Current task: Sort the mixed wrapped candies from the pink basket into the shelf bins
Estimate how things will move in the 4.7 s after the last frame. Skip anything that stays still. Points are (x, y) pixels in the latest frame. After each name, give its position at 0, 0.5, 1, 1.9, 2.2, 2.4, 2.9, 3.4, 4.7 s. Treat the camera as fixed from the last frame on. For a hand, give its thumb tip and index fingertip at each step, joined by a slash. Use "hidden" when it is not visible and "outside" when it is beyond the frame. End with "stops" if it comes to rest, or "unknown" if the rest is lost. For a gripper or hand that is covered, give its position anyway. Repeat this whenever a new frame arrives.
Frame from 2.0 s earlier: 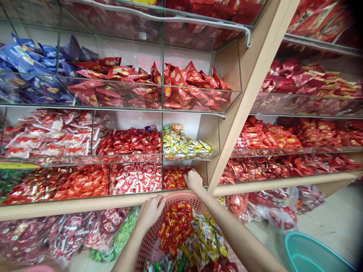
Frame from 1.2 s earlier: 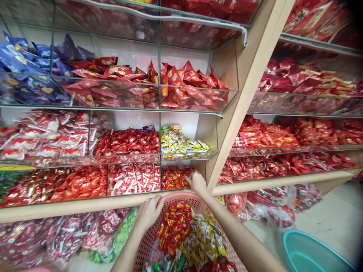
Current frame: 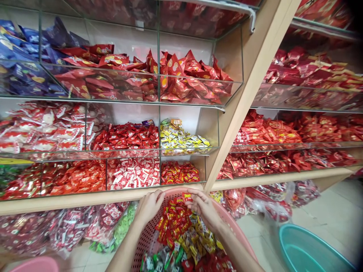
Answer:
red and yellow wrapped candy: (187, 198) (181, 203) (181, 203) hidden hidden hidden hidden hidden hidden
right hand: (193, 194)/(189, 191) (181, 207)/(182, 200) (182, 208)/(182, 200) (182, 210)/(185, 206) (186, 194)/(187, 190) (190, 174)/(188, 172) (195, 170)/(193, 171) (194, 169)/(192, 170) (188, 185)/(185, 176)

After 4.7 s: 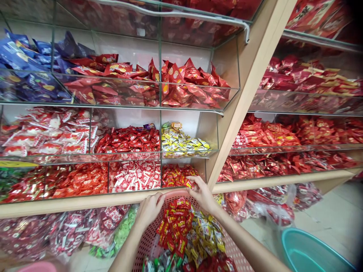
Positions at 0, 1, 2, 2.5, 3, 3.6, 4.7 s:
red and yellow wrapped candy: (188, 184) (186, 212) hidden hidden hidden hidden hidden
right hand: (188, 187)/(186, 178) (187, 215)/(184, 210) (184, 225)/(182, 221) (183, 224)/(187, 217) (177, 251)/(178, 250) (178, 258)/(178, 251) (180, 214)/(180, 212)

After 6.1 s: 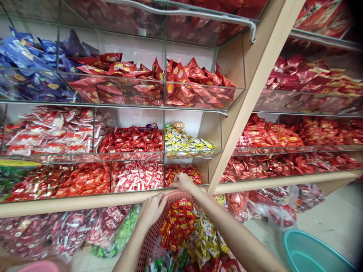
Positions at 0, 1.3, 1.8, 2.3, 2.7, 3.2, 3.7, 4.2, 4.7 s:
red and yellow wrapped candy: hidden (176, 178) (180, 196) (183, 202) hidden hidden hidden hidden hidden
right hand: (172, 185)/(174, 185) (174, 177)/(178, 184) (186, 188)/(191, 197) (189, 198)/(191, 204) (190, 203)/(191, 209) (191, 199)/(192, 205) (179, 185)/(184, 184) (179, 187)/(183, 184) (179, 183)/(183, 184)

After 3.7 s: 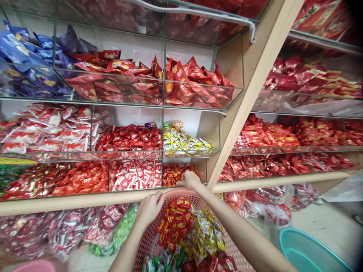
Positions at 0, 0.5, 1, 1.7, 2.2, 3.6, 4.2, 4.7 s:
right hand: (177, 184)/(182, 183) (177, 186)/(181, 183) (177, 182)/(181, 183) (175, 182)/(179, 184) (178, 180)/(180, 179) (157, 230)/(156, 228) (187, 223)/(185, 205) (194, 228)/(188, 205)

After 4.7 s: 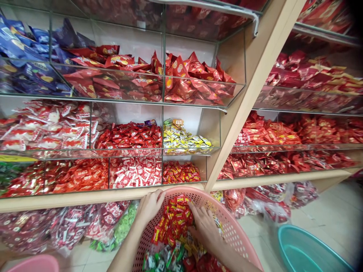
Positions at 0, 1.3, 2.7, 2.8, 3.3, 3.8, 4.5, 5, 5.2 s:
pink perforated plastic basket: (194, 233) (194, 232) (188, 224) (188, 225) (191, 228) (194, 229) (194, 229) (193, 229) (191, 228)
red and yellow wrapped candy: hidden hidden (170, 176) (171, 176) (173, 183) (164, 216) hidden hidden hidden
right hand: (194, 225)/(188, 202) (158, 221)/(156, 215) (171, 175)/(172, 177) (172, 175)/(172, 177) (177, 180)/(178, 187) (167, 212)/(166, 215) (168, 208)/(167, 208) (170, 196)/(170, 199) (177, 176)/(178, 177)

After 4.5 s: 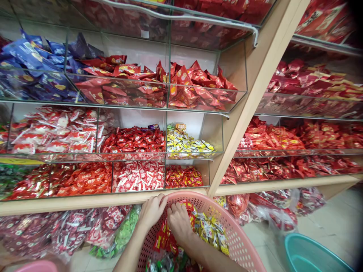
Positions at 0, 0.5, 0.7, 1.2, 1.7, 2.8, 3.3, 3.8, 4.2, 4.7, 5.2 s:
pink perforated plastic basket: (197, 236) (197, 235) (194, 234) (190, 231) (190, 232) (197, 238) stops
right hand: (170, 213)/(169, 213) (173, 201)/(173, 204) (180, 181)/(181, 181) (178, 176)/(179, 175) (178, 178)/(180, 173) (178, 220)/(175, 215) (170, 228)/(170, 224) (172, 219)/(171, 219) (169, 222)/(168, 224) (152, 253)/(156, 236) (156, 243)/(156, 239)

